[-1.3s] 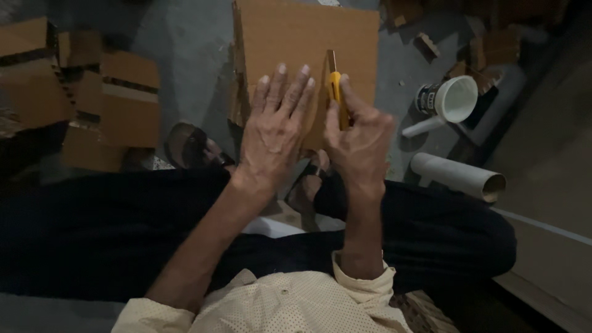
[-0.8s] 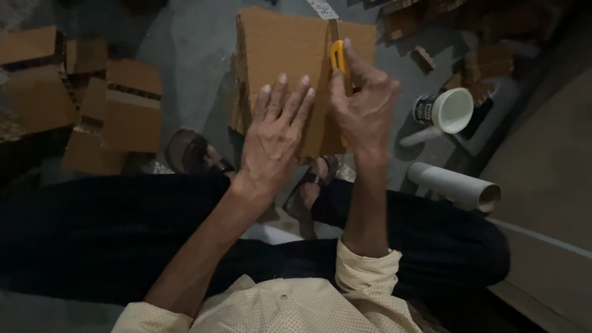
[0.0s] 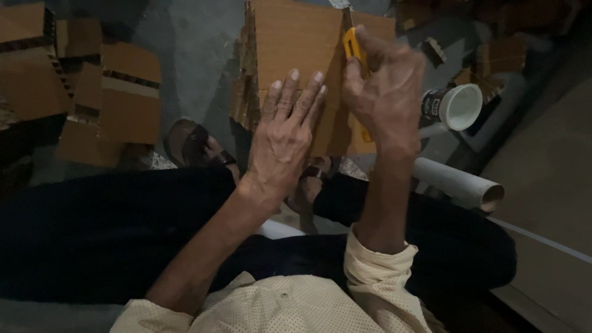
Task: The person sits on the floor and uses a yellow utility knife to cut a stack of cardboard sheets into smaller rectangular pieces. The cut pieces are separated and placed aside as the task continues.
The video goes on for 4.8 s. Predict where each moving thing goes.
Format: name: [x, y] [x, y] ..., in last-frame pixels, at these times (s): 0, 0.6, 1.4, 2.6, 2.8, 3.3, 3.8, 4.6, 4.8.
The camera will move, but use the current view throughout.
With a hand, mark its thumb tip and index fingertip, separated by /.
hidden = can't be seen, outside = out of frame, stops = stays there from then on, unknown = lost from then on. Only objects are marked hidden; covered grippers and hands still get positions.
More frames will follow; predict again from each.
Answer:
yellow utility knife: [354, 56] [352, 81] [351, 119] [349, 185] [349, 187] [376, 123] [351, 62] [348, 129] [345, 161]
left hand: [303, 129]/[321, 86] [294, 144]/[316, 89] [305, 134]/[321, 89] [302, 120]/[322, 81] [304, 121]/[322, 80] [311, 131]/[324, 83] [307, 127]/[322, 79] [307, 134]/[321, 84] [310, 128]/[322, 81]
right hand: [359, 64]/[364, 30] [351, 93]/[357, 64] [349, 130]/[355, 97] [344, 188]/[352, 158] [346, 197]/[353, 167] [370, 138]/[390, 103] [351, 71]/[360, 43] [348, 141]/[349, 114] [341, 170]/[346, 142]

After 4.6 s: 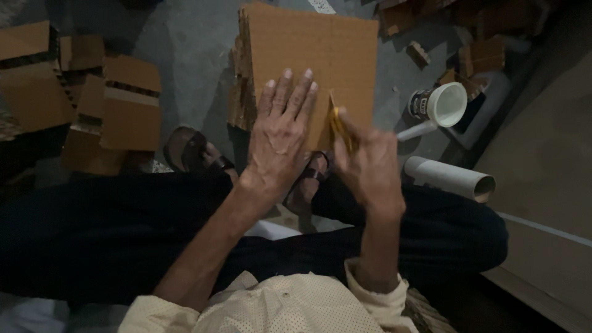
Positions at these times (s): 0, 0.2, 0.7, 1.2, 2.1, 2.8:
yellow utility knife: [339, 128] [338, 159] [338, 164] [327, 170] [342, 219] [373, 164]
rectangular honeycomb cardboard piece: [314, 118] [314, 118] [314, 118] [314, 118] [342, 172] [335, 155]
left hand: [300, 135]/[311, 86] [302, 129]/[312, 84] [293, 131]/[310, 87] [307, 135]/[309, 86] [345, 169]/[331, 144] [340, 176]/[342, 134]
right hand: [340, 139]/[339, 113] [334, 168]/[338, 141] [327, 176]/[332, 151] [322, 177]/[332, 155] [375, 152]/[359, 151] [345, 149]/[361, 137]

